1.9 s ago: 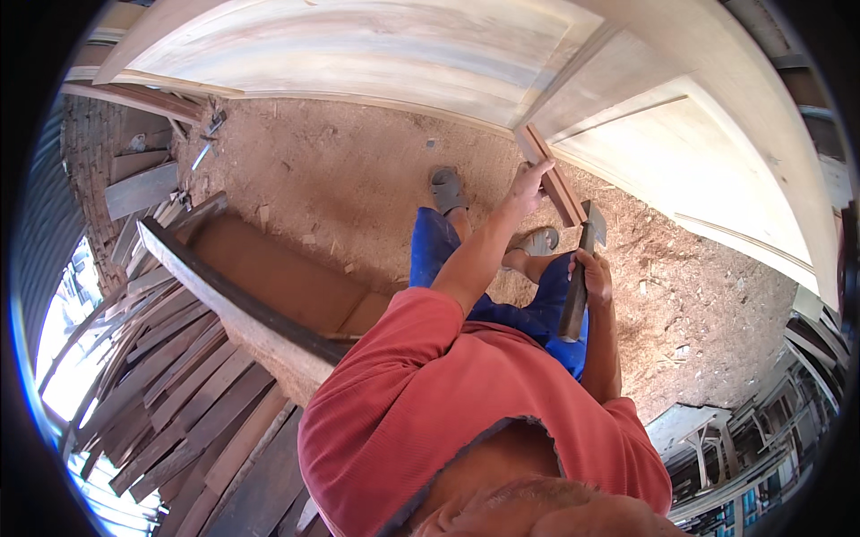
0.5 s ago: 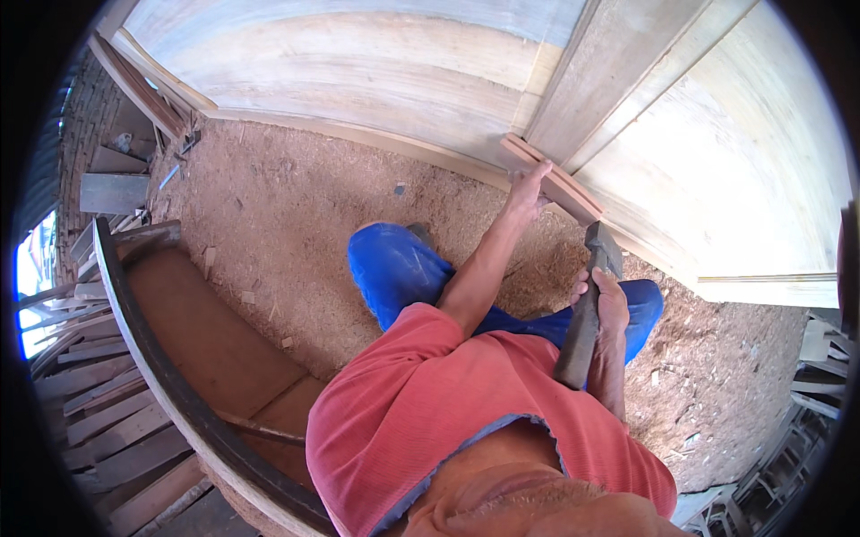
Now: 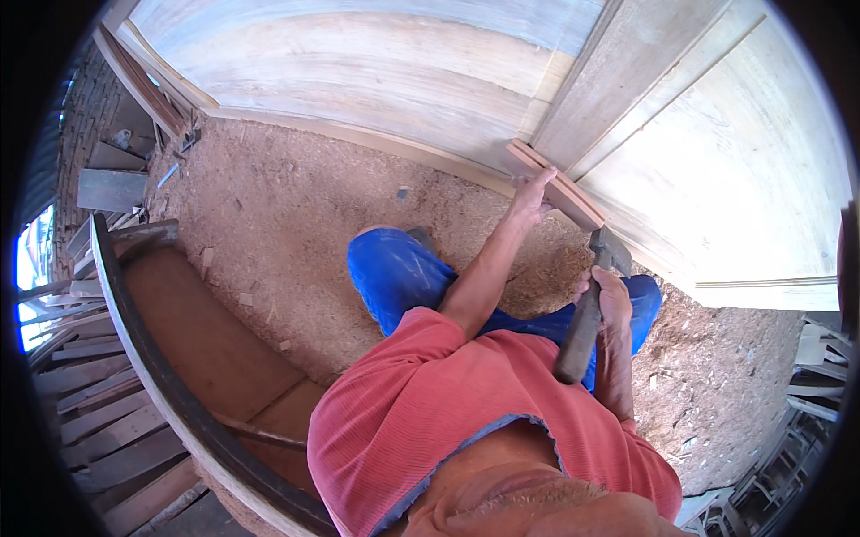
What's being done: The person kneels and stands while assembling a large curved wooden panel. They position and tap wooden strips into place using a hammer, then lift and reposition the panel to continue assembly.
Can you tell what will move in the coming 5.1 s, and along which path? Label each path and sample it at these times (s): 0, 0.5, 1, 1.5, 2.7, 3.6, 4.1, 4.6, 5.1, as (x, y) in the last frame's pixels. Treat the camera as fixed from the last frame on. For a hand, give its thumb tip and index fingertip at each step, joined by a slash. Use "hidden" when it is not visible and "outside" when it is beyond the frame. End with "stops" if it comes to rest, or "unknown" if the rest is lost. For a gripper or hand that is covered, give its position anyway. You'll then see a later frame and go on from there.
short grooved wooden block: (556, 185) (559, 185) (559, 186) (559, 186) (561, 185) (608, 123) (610, 115) (602, 101) (624, 111)
dark hatchet-style hammer: (595, 295) (614, 301) (630, 308) (632, 309) (626, 304) (654, 263) (681, 212) (675, 195) (677, 216)
left hand: (551, 168)/(550, 173) (551, 167)/(552, 175) (552, 169)/(553, 175) (555, 170)/(545, 174) (553, 169)/(551, 175) (594, 92)/(582, 102) (594, 91)/(596, 111) (551, 128)/(533, 82) (638, 136)/(675, 125)
right hand: (601, 272)/(593, 280) (620, 273)/(610, 279) (634, 275)/(624, 278) (637, 276)/(628, 277) (636, 275)/(628, 278) (653, 245)/(645, 240) (670, 188)/(680, 184) (669, 171)/(672, 173) (677, 195)/(684, 188)

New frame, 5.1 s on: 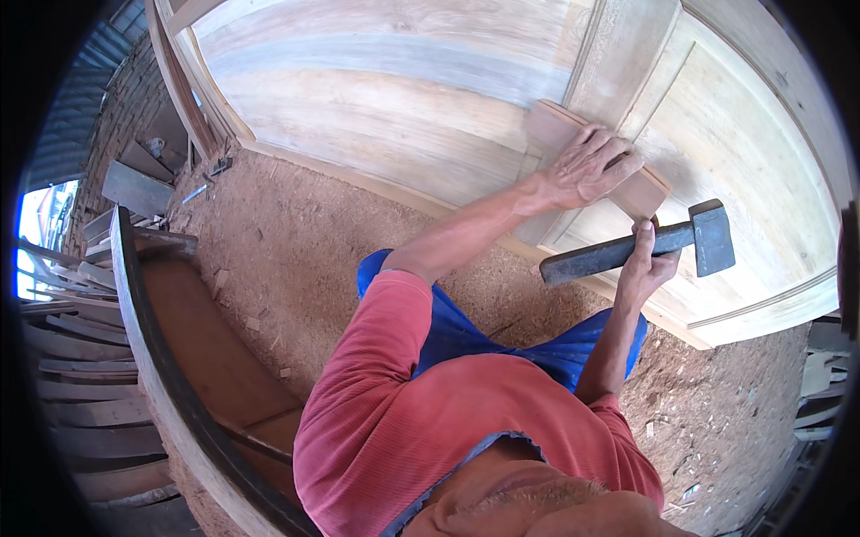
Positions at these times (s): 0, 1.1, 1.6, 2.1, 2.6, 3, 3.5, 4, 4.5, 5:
short grooved wooden block: (598, 158) (593, 162) (593, 162) (595, 162) (595, 161) (595, 162) (511, 296) (480, 295) stops
dark hatchet-style hammer: (650, 244) (645, 284) (654, 294) (658, 300) (654, 302) (627, 285) (591, 326) (564, 327) (561, 331) (652, 162)
left hand: (612, 179)/(639, 163) (608, 172)/(635, 175) (607, 172)/(638, 174) (609, 172)/(639, 174) (611, 174)/(640, 175) (609, 171)/(639, 173) (522, 307)/(542, 304) outside outside outside
right hand: (648, 224)/(657, 220) (649, 256)/(644, 260) (666, 263)/(660, 268) (680, 268)/(670, 272) (670, 265)/(662, 269) (627, 258)/(627, 264) (596, 295)/(589, 307) (558, 299)/(556, 308) (551, 304)/(549, 315) (645, 140)/(645, 141)

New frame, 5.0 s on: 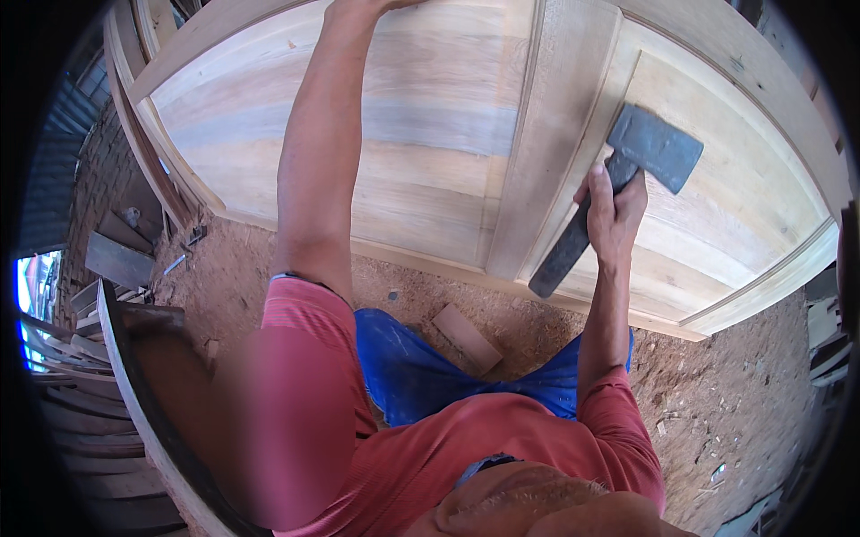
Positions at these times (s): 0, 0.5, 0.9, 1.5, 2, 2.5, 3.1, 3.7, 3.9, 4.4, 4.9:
dark hatchet-style hammer: (611, 185) (597, 161) (696, 51) hidden hidden hidden outside (639, 25) (629, 91) (315, 269) (169, 78)
left hand: outside outside outside outside outside outside (374, 258)/(354, 208) (369, 474)/(383, 472) (322, 460)/(328, 459) (218, 368)/(227, 376) (209, 355)/(220, 362)
right hand: (601, 165)/(601, 164) (588, 133)/(586, 150) outside/(667, 13) outside unknown

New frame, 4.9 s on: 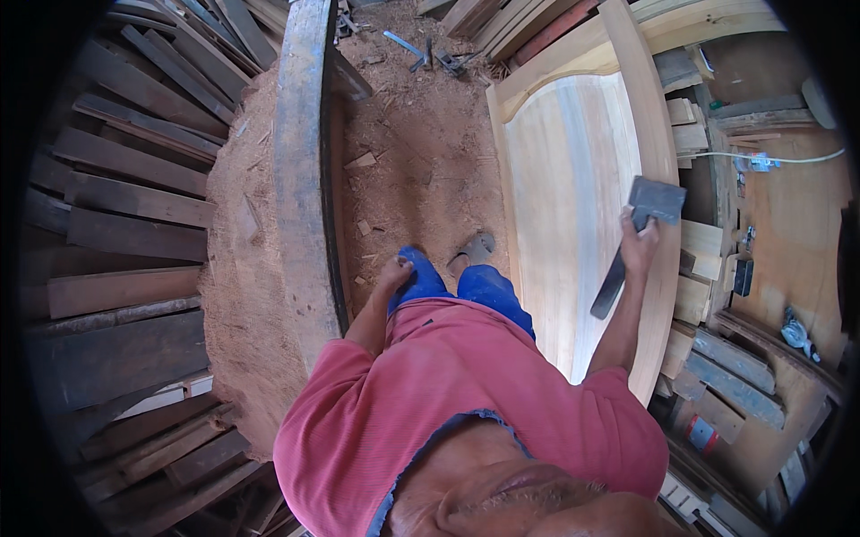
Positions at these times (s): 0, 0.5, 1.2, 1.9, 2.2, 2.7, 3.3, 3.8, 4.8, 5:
dark hatchet-style hammer: (637, 236) (676, 218) (671, 226) (621, 214) (593, 208) (544, 204) (533, 209) (508, 204) (498, 196) (496, 195)
large wooden panel door: (586, 275) (586, 254) (584, 241) (568, 185) (572, 154) (577, 144) (555, 153) (544, 161) stops
left hand: (412, 265)/(406, 261) (402, 230)/(399, 231) (383, 179)/(380, 182) (507, 55)/(493, 46) (531, 26)/(508, 24) (506, 16)/(507, 33) (458, 14)/(455, 30) (444, 14)/(438, 35) stops
right hand: (626, 216)/(636, 214) (681, 182)/(686, 198) (678, 186)/(687, 212) (624, 181)/(637, 202) (588, 184)/(608, 197) (536, 179)/(552, 193) (514, 171)/(519, 200) (496, 174)/(499, 201) stops

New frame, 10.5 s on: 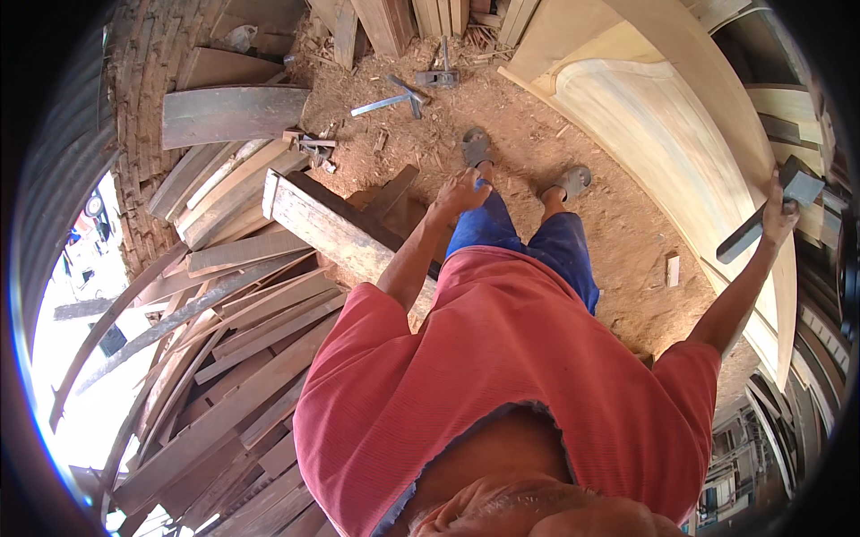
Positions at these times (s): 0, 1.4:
dark hatchet-style hammer: (771, 212) (776, 176)
large wooden panel door: (705, 181) (758, 221)
left hand: (487, 188)/(474, 174) (558, 172)/(547, 151)
right hand: (775, 174)/(781, 179) (770, 146)/(770, 149)

